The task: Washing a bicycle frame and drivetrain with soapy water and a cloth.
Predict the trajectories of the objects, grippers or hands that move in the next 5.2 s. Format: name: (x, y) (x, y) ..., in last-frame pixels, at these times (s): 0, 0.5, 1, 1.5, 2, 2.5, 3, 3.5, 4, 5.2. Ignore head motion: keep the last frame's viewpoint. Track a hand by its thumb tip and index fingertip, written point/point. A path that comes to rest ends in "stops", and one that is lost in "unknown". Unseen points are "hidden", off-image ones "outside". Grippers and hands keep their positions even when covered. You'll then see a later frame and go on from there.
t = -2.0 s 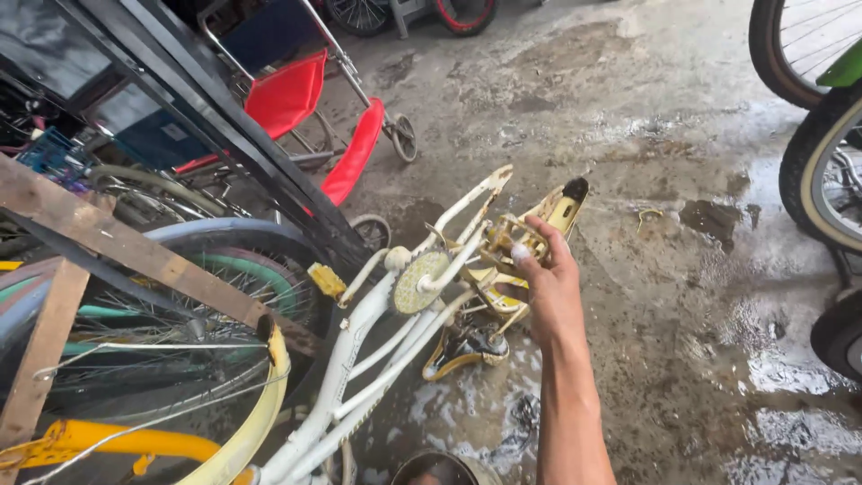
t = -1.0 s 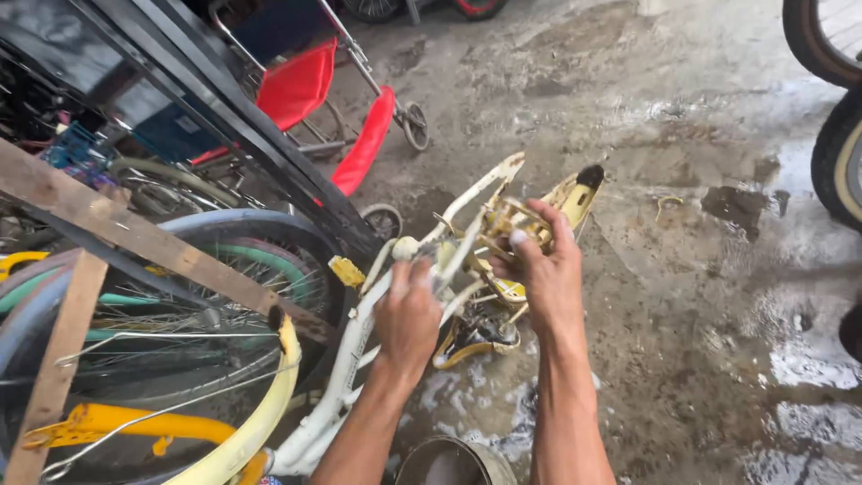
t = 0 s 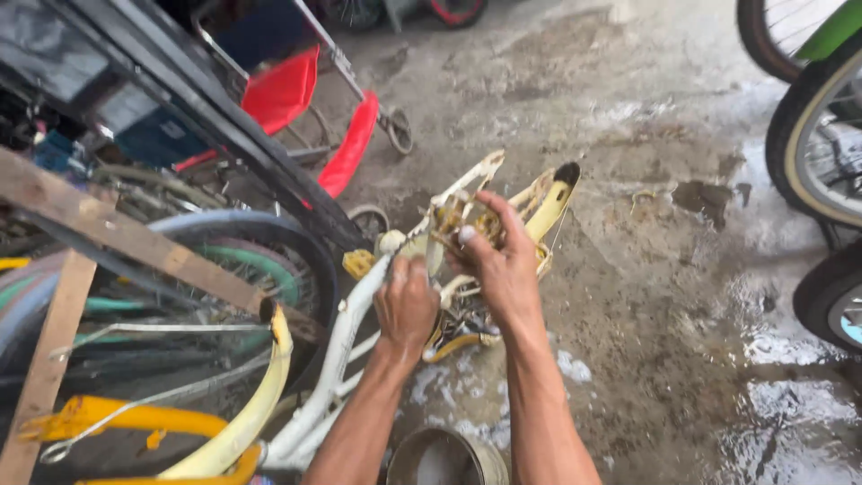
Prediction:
white and yellow bicycle frame: (370, 303) (387, 301) (378, 294) (377, 295) (368, 300) (373, 301) (375, 311) (355, 314) (340, 329) (324, 352)
small grey scouring pad: (415, 256) hidden hidden hidden (421, 241) (433, 250) (446, 259) (446, 222) (426, 215) (365, 305)
left hand: (420, 282)/(422, 268) (430, 405)/(430, 392) (434, 399)/(430, 388) (425, 268)/(426, 253) (419, 270)/(417, 249) (419, 291)/(421, 275) (447, 263)/(445, 251) (438, 243)/(432, 217) (413, 235)/(411, 197) (380, 283)/(373, 275)
right hand: (471, 231)/(480, 193) (521, 230)/(531, 200) (487, 224)/(496, 187) (476, 235)/(486, 199) (492, 227)/(501, 192) (475, 235)/(484, 197) (484, 246)/(491, 200) (485, 259)/(461, 225) (469, 263)/(452, 227) (431, 270)/(438, 238)

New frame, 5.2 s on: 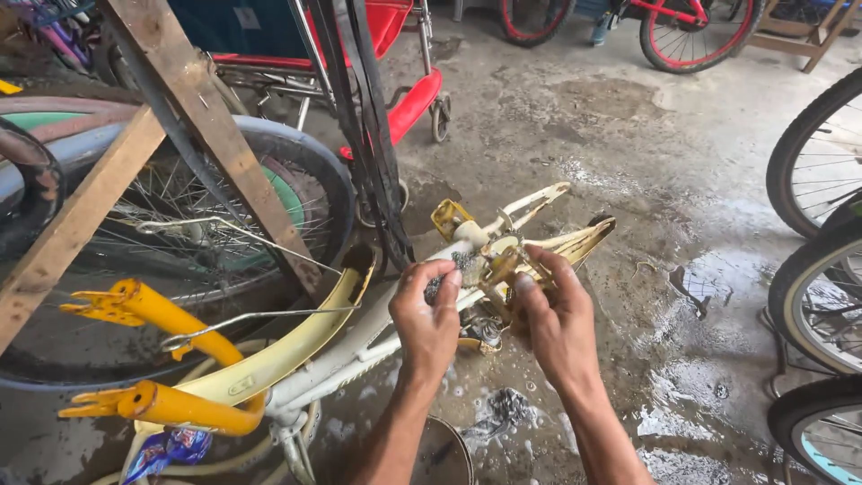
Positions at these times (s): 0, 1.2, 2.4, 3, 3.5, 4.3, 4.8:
white and yellow bicycle frame: (384, 321) (404, 300) (413, 293) (418, 297) (415, 290) (403, 297) (413, 295)
small grey scouring pad: (436, 287) (503, 235) hidden hidden hidden hidden hidden
left hand: (457, 271)/(455, 261) (500, 248)/(497, 229) (427, 311)/(431, 296) (491, 315)/(490, 305) (480, 311)/(480, 303) (434, 476)/(433, 474) (433, 470)/(427, 475)
right hand: (524, 275)/(528, 246) (556, 253)/(558, 229) (469, 347)/(472, 338) (476, 372)/(468, 361) (466, 368)/(475, 364) (468, 337)/(497, 297) (489, 324)/(481, 308)

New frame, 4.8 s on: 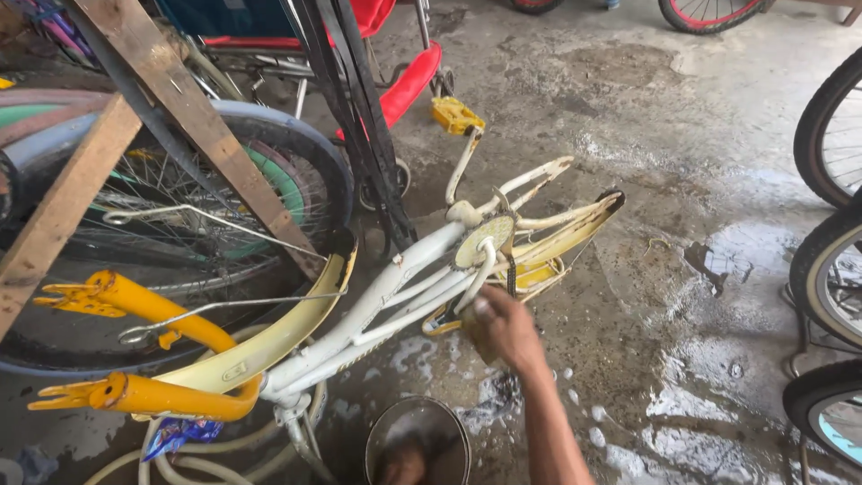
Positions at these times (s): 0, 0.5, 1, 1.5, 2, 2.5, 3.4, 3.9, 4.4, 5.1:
white and yellow bicycle frame: (411, 276) (413, 290) (413, 290) (413, 290) (413, 290) (413, 290) (414, 316) (498, 300) (478, 260) (488, 251)
dark soapy cloth: (505, 388) (508, 391) (504, 394) (497, 385) outside outside outside outside outside (440, 470)
left hand: (436, 450)/(430, 454) (442, 450)/(435, 425) (446, 455)/(438, 432) (420, 414)/(419, 405) (350, 416)/(340, 409) (237, 441)/(226, 424) (186, 346)/(146, 358) (284, 228)/(261, 203) (292, 164)/(274, 153) outside
right hand: (488, 305)/(479, 289) (501, 393)/(507, 370) (502, 416)/(501, 402) (506, 369)/(501, 364) (563, 347)/(562, 336) (560, 238)/(550, 247) (589, 243)/(582, 245) (699, 254)/(689, 257) (658, 290)/(649, 283) (598, 373)/(593, 372)

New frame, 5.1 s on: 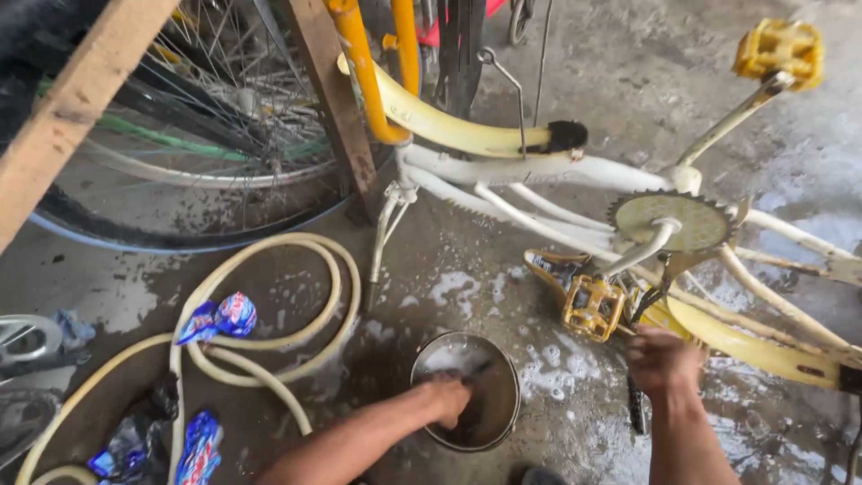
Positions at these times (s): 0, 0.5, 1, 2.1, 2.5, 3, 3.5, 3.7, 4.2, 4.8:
white and yellow bicycle frame: (572, 202) (572, 202) (572, 202) (532, 173) (523, 170) (520, 164) (551, 194) (551, 185) (544, 189) (559, 197)
dark soapy cloth: (465, 411) (470, 384) (477, 349) (396, 182) (389, 182) (385, 182) (395, 189) (406, 208) (413, 200) (425, 185)
left hand: (455, 447)/(453, 435) (471, 455)/(468, 442) (461, 346)/(470, 331) (384, 269)/(382, 249) (387, 249)/(393, 236) (397, 195)/(394, 187) (385, 185)/(390, 174) (403, 182)/(405, 170) (405, 168)/(404, 172) (435, 197)/(422, 188)
right hand: (647, 340)/(642, 338) (532, 307)/(527, 310) (527, 299)/(522, 294) (427, 192)/(424, 192) (402, 209)/(404, 185) (412, 205)/(405, 182) (462, 204)/(465, 207) (457, 195)/(457, 197) (449, 194)/(449, 191) (448, 200)/(456, 190)

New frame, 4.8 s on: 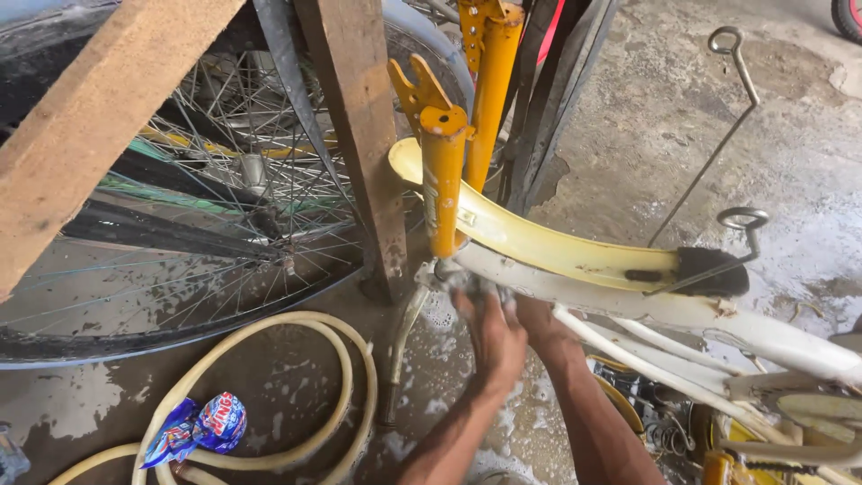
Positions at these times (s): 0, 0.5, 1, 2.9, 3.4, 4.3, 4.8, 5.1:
white and yellow bicycle frame: (673, 330) (649, 327) (653, 340) (718, 341) (738, 345) (729, 339) (710, 323) (671, 325)
dark soapy cloth: (482, 294) (411, 270) hidden hidden outside (785, 422) (805, 428) (808, 455)
left hand: (488, 300)/(468, 280) (405, 264)/(404, 250) (417, 232)/(416, 221) outside outside (774, 454)/(808, 418) (816, 476)/(821, 432) (788, 465)/(813, 420)
right hand: (500, 298)/(511, 282) (521, 300)/(522, 292) (509, 304)/(509, 294) outside/(720, 479) outside outside/(770, 467) outside/(743, 467) (730, 460)/(736, 424)

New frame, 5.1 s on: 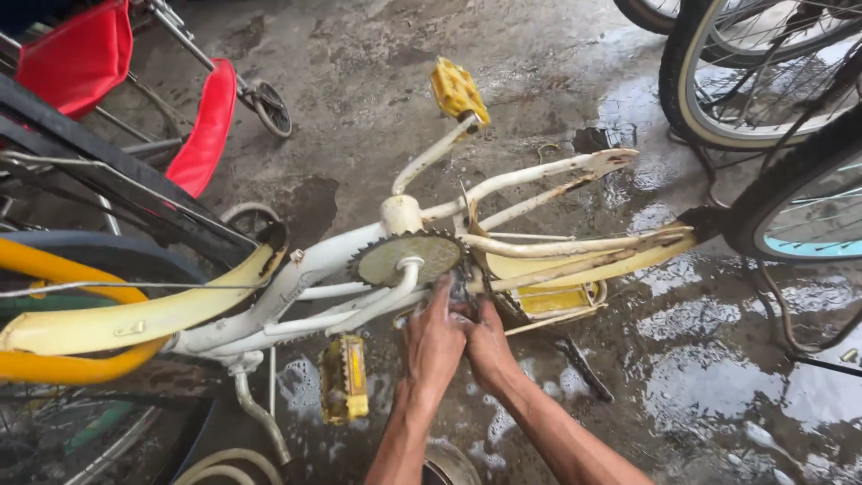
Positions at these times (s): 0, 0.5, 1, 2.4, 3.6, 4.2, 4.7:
white and yellow bicycle frame: (343, 276) (349, 275) (360, 269) (351, 273) (359, 260) (352, 271) (355, 261)
dark soapy cloth: (455, 292) (454, 299) (443, 306) (470, 300) (361, 305) (363, 298) (353, 289)
left hand: (448, 309)/(444, 268) (451, 306)/(456, 274) (443, 331)/(449, 305) (475, 335)/(489, 313) (380, 320)/(375, 301) (387, 302)/(388, 281) (384, 298)/(387, 281)
right hand: (458, 324)/(458, 293) (467, 311)/(471, 291) (465, 316)/(458, 296) (486, 298)/(483, 296) (466, 295)/(474, 304) (473, 324)/(484, 323) (469, 332)/(474, 327)

